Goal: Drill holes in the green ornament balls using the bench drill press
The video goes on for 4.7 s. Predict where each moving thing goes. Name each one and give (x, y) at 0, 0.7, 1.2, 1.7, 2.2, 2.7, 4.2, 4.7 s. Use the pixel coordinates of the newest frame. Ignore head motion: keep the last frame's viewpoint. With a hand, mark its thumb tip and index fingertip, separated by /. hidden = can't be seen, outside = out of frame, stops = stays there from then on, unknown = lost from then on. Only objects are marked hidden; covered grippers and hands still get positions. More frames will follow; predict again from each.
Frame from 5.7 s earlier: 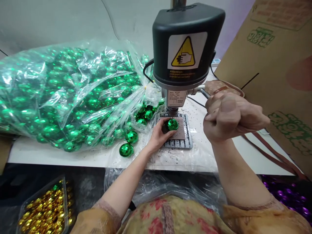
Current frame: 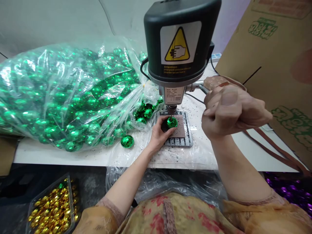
green ornament ball: (172, 122) (172, 123) (169, 128) (175, 176) hidden hidden hidden hidden
green ornament ball: (127, 141) (127, 141) (127, 141) (127, 141) (142, 137) (166, 120) (172, 123) (172, 123)
metal drill press lever: hidden (203, 90) (206, 83) (204, 84) (206, 84) (216, 80) (209, 86) (207, 90)
left hand: (176, 127)/(170, 117) (176, 127)/(170, 117) (174, 133)/(167, 124) (160, 171)/(157, 161) (146, 141)/(138, 131) (168, 123)/(159, 118) (176, 128)/(170, 117) (177, 128)/(170, 117)

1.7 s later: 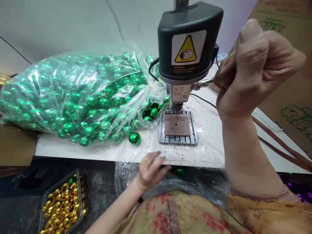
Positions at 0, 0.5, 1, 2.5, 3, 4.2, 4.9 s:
green ornament ball: (135, 138) (149, 134) (172, 118) (177, 121) (177, 121) (183, 146) hidden
metal drill press lever: (208, 81) (209, 81) (219, 77) (212, 83) (211, 86) (212, 77) (212, 76)
left hand: (166, 166)/(163, 156) (152, 137)/(145, 128) (174, 121)/(165, 117) (181, 126)/(176, 115) (182, 126)/(176, 115) (187, 155)/(186, 144) (155, 115)/(157, 108)
right hand: (248, 25)/(226, 76) (251, 31)/(218, 77) (250, 22)/(223, 79) (232, 74)/(219, 107) (224, 92)/(217, 114) (245, 6)/(219, 60) outside/(221, 59)

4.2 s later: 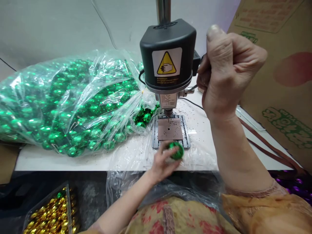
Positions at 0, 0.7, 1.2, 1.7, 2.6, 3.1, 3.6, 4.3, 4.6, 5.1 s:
green ornament ball: hidden (147, 114) (153, 121) (164, 123) (170, 126) (170, 126) (170, 126) (168, 130) (184, 184) hidden
metal drill press lever: (193, 88) (194, 87) (195, 86) (197, 86) (194, 90) (194, 92) (194, 94) (195, 89) stops
left hand: (181, 160)/(178, 149) (148, 120)/(150, 114) (146, 117)/(151, 112) (167, 127)/(162, 118) (174, 131)/(168, 120) (174, 131)/(169, 121) (174, 131)/(168, 121) (173, 134)/(165, 126) (189, 201)/(187, 179) (144, 123)/(142, 121)
right hand: (211, 31)/(199, 73) (212, 25)/(199, 72) (217, 25)/(198, 72) (221, 26)/(202, 74) (214, 60)/(203, 100) unknown

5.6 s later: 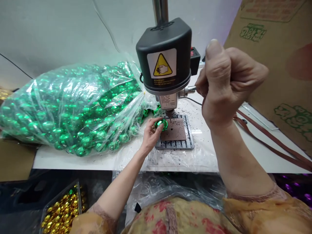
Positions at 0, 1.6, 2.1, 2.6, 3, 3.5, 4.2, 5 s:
green ornament ball: (162, 124) (172, 125) (172, 125) (172, 126) (188, 181) hidden hidden hidden
green ornament ball: hidden hidden hidden hidden hidden (150, 113) (156, 121) (170, 125)
metal drill press lever: (192, 88) (193, 93) (194, 95) (193, 93) (190, 92) (190, 91) (191, 91) (192, 90)
left hand: (161, 124)/(162, 118) (176, 132)/(171, 120) (176, 132)/(171, 120) (176, 131)/(170, 120) (197, 198)/(193, 176) (150, 114)/(155, 109) (160, 124)/(154, 115) (173, 130)/(168, 119)
right hand: (213, 44)/(199, 87) (204, 89)/(204, 115) (205, 102)/(201, 120) (202, 81)/(201, 111) (211, 53)/(198, 90) (209, 51)/(196, 90) (211, 58)/(198, 94) (211, 55)/(199, 95)

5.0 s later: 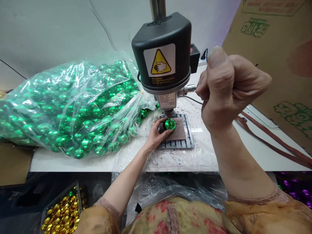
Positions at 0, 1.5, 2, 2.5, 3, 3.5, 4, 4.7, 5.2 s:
green ornament ball: (170, 125) (172, 126) (172, 126) (172, 143) hidden hidden hidden hidden hidden
green ornament ball: (144, 114) (144, 114) (144, 114) (144, 114) (142, 115) (148, 114) (161, 126) (172, 125) (171, 124)
metal drill press lever: (193, 88) (193, 94) (192, 95) (190, 92) (189, 91) (191, 88) (192, 88) (194, 88) (192, 90)
left hand: (172, 129)/(167, 119) (176, 132)/(170, 120) (176, 132)/(170, 120) (179, 149)/(171, 137) (151, 123)/(155, 119) (153, 118)/(149, 111) (165, 131)/(161, 119) (175, 130)/(170, 118) (176, 131)/(170, 119)
right hand: (214, 49)/(200, 94) (207, 95)/(207, 120) (199, 108)/(204, 125) (213, 34)/(198, 82) (217, 39)/(198, 84) (211, 37)/(199, 86) (216, 39)/(200, 87) (211, 41)/(204, 88) (209, 66)/(206, 104)

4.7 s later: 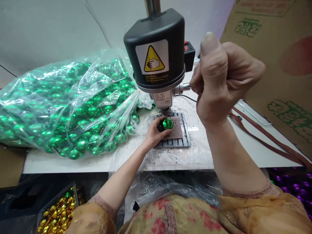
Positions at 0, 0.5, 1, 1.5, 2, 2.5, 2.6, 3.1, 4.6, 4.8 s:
green ornament ball: (168, 124) (167, 123) (166, 123) (166, 124) (165, 126) (181, 188) (175, 183) hidden hidden hidden
green ornament ball: hidden hidden hidden hidden hidden hidden hidden (137, 108) (169, 124) (168, 125)
metal drill press lever: (187, 86) (185, 88) (187, 92) (188, 93) (185, 90) (182, 93) (181, 92) (182, 88) (188, 86) (188, 89)
left hand: (172, 129)/(167, 117) (173, 130)/(167, 118) (173, 130)/(167, 119) (173, 130)/(167, 119) (172, 129)/(165, 120) (181, 175)/(179, 159) (158, 143)/(160, 135) (142, 119)/(144, 115) (173, 130)/(166, 119) (173, 130)/(167, 119)
right hand: (203, 37)/(197, 86) (202, 63)/(200, 103) (196, 92)/(196, 114) (199, 101)/(202, 119) (204, 60)/(195, 100) unknown

